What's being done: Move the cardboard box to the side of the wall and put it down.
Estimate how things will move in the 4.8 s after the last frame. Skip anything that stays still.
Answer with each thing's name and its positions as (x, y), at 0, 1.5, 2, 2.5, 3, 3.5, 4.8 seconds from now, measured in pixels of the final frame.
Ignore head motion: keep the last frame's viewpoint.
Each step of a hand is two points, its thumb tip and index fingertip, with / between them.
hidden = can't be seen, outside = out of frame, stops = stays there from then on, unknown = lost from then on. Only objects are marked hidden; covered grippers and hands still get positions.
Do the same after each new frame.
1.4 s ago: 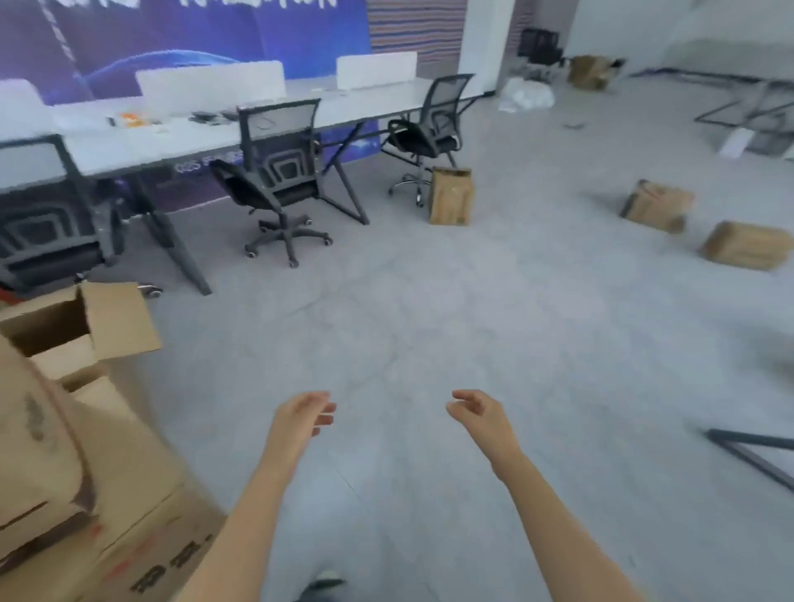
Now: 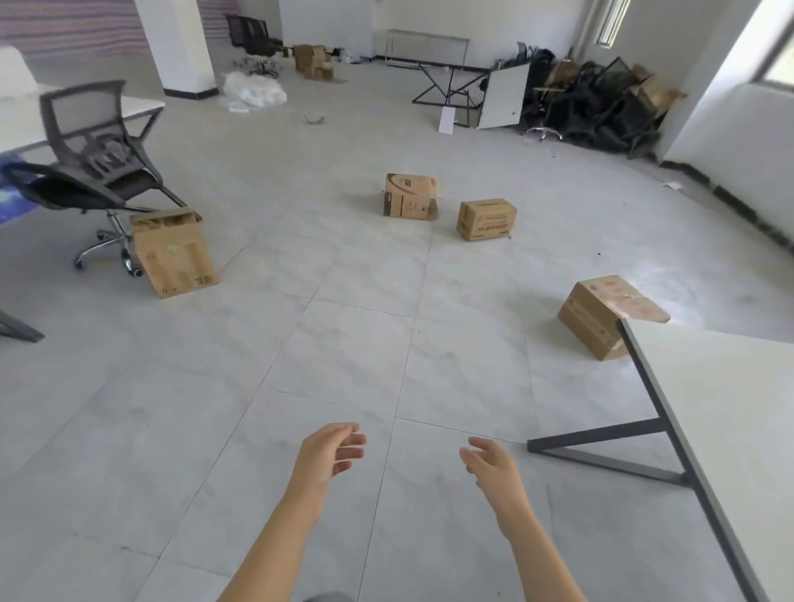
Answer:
left hand: (348, 430)/(360, 432) (449, 190)/(455, 190) (419, 156)/(423, 156) (417, 147)/(420, 146) (418, 140)/(420, 143) (422, 121)/(424, 120) (419, 202)/(423, 193)
right hand: (459, 452)/(462, 442) (496, 213)/(496, 218) (466, 174)/(467, 176) (455, 160)/(455, 163) (450, 146)/(450, 149) (447, 136)/(448, 138) (437, 216)/(438, 220)

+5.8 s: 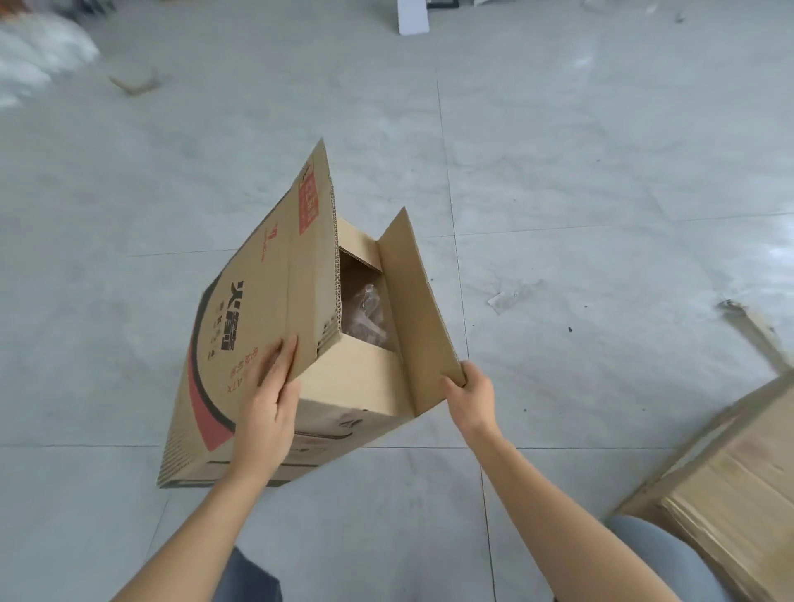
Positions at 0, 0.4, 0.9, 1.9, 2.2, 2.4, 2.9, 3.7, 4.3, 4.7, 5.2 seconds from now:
cardboard box with red and black swoosh: (304, 348) (351, 317) (489, 472) hidden hidden hidden hidden hidden hidden hidden hidden
left hand: (293, 368)/(285, 332) (282, 364)/(282, 334) (283, 310)/(311, 294) unknown
right hand: (447, 384)/(457, 387) (474, 341)/(480, 344) outside unknown

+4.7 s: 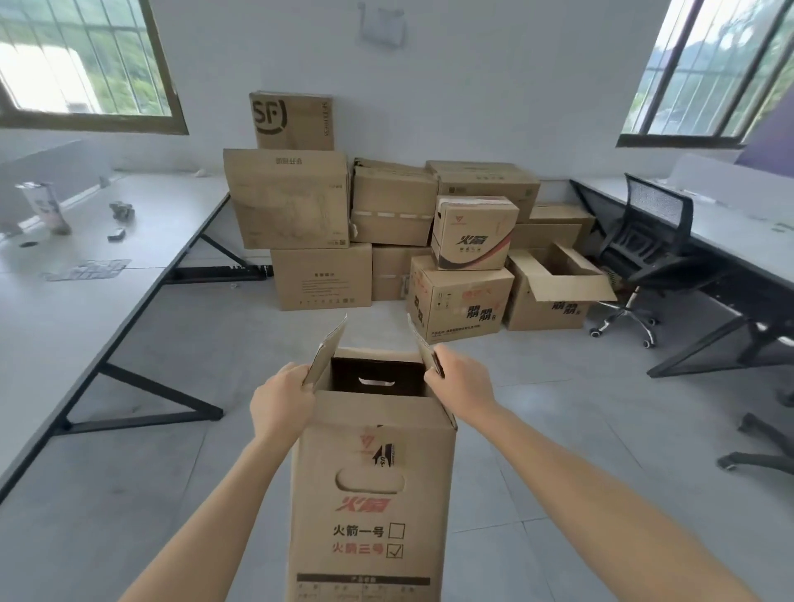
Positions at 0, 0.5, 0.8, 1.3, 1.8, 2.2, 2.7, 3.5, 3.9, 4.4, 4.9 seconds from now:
cardboard box with red and black swoosh: (373, 474) (398, 292) (380, 244) (370, 168) (398, 122) (390, 111) (381, 122) (385, 117) (391, 116) (392, 119) hidden
left hand: (295, 383)/(300, 395) (348, 243)/(355, 249) (337, 202)/(342, 207) (350, 131)/(354, 131) (383, 87)/(391, 84) (375, 81)/(383, 78) (368, 91)/(375, 90) (383, 132)/(373, 114) (372, 132)/(367, 121) (414, 153)/(417, 148) (440, 199)/(445, 203)
right hand: (439, 366)/(447, 372) (435, 236)/(439, 238) (409, 189)/(411, 192) (404, 124)/(405, 126) (429, 80)/(429, 86) (410, 73)/(410, 80) (392, 110)/(396, 101) (384, 137)/(387, 125) (401, 145)/(403, 134) (427, 166)/(435, 166) (439, 222)/(446, 227)

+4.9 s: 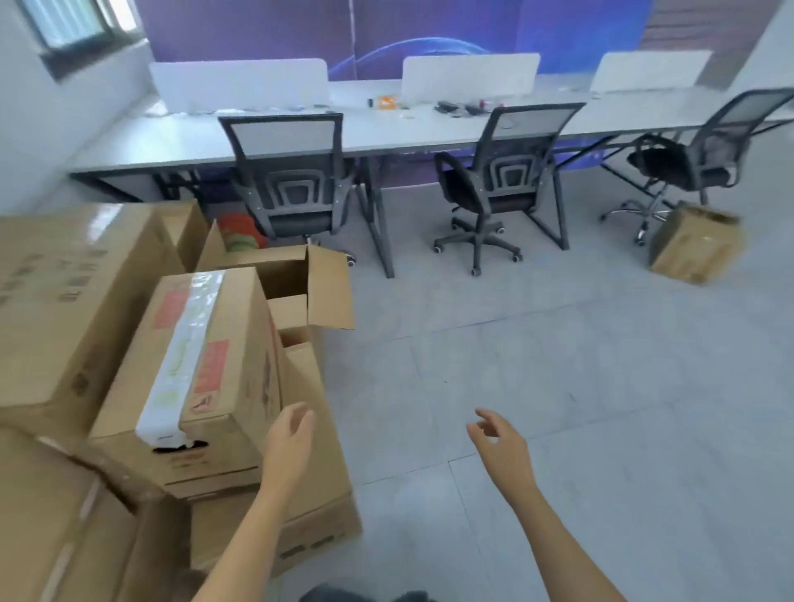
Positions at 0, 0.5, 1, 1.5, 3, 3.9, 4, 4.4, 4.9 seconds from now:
left hand: (310, 411)/(311, 401) (539, 378)/(545, 385) (694, 332)/(699, 340) (785, 308)/(793, 314) (707, 149)/(711, 151) (710, 149)/(715, 146) (717, 151)/(720, 148) (738, 152)/(738, 153) (716, 187)/(722, 183)
right hand: (469, 424)/(472, 410) (678, 488)/(676, 491) outside outside (765, 170)/(762, 175) (764, 163)/(765, 170) (767, 166)/(768, 174) (791, 173)/(789, 181) (776, 206)/(775, 213)

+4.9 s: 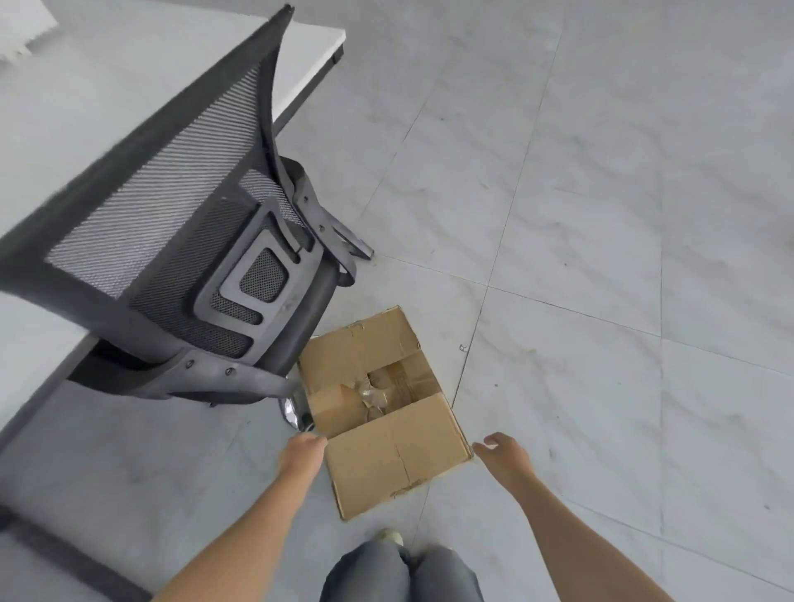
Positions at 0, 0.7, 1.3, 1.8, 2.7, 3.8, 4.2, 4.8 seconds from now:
worn SF Express cardboard box: (382, 412) (383, 418) (486, 454) (776, 503) hidden hidden hidden hidden
left hand: (319, 448)/(320, 455) (364, 433)/(336, 429) (445, 419)/(421, 374) outside/(728, 341) unknown
right hand: (476, 443)/(484, 439) (437, 418)/(452, 407) (571, 453)/(588, 472) outside unknown

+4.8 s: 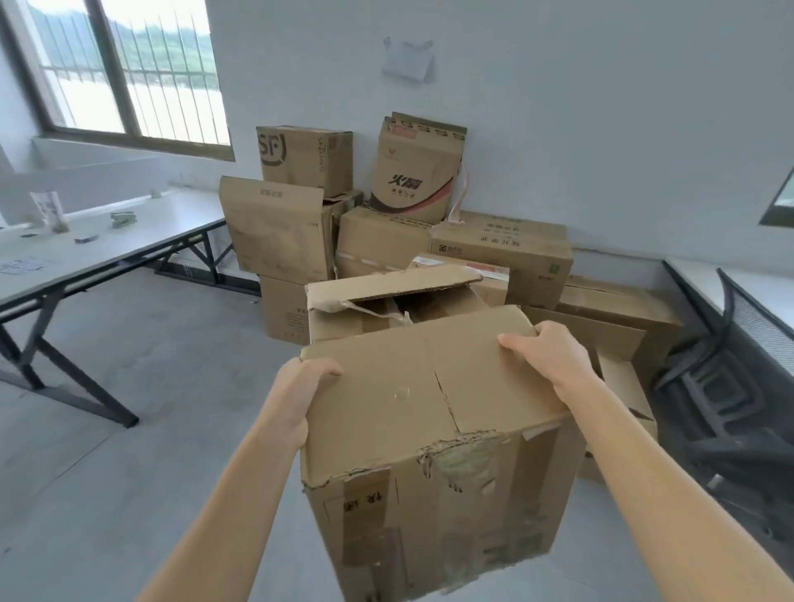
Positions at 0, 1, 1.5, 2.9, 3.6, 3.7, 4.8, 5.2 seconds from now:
worn SF Express cardboard box: (434, 428) (507, 182) (523, 188) (521, 188) (529, 189) (531, 184) hidden hidden
left hand: (342, 364)/(334, 360) (463, 174)/(457, 176) (492, 176)/(483, 180) (510, 193)/(513, 172) (461, 204)/(451, 200) (450, 204)/(441, 202) (358, 400)/(359, 398) (355, 483)/(355, 471)
right hand: (498, 331)/(517, 340) (537, 135)/(548, 135) (545, 148)/(553, 149) (541, 177)/(547, 168) (560, 179)/(568, 168) (543, 183)/(553, 169) (379, 339)/(382, 339) (313, 387)/(322, 381)

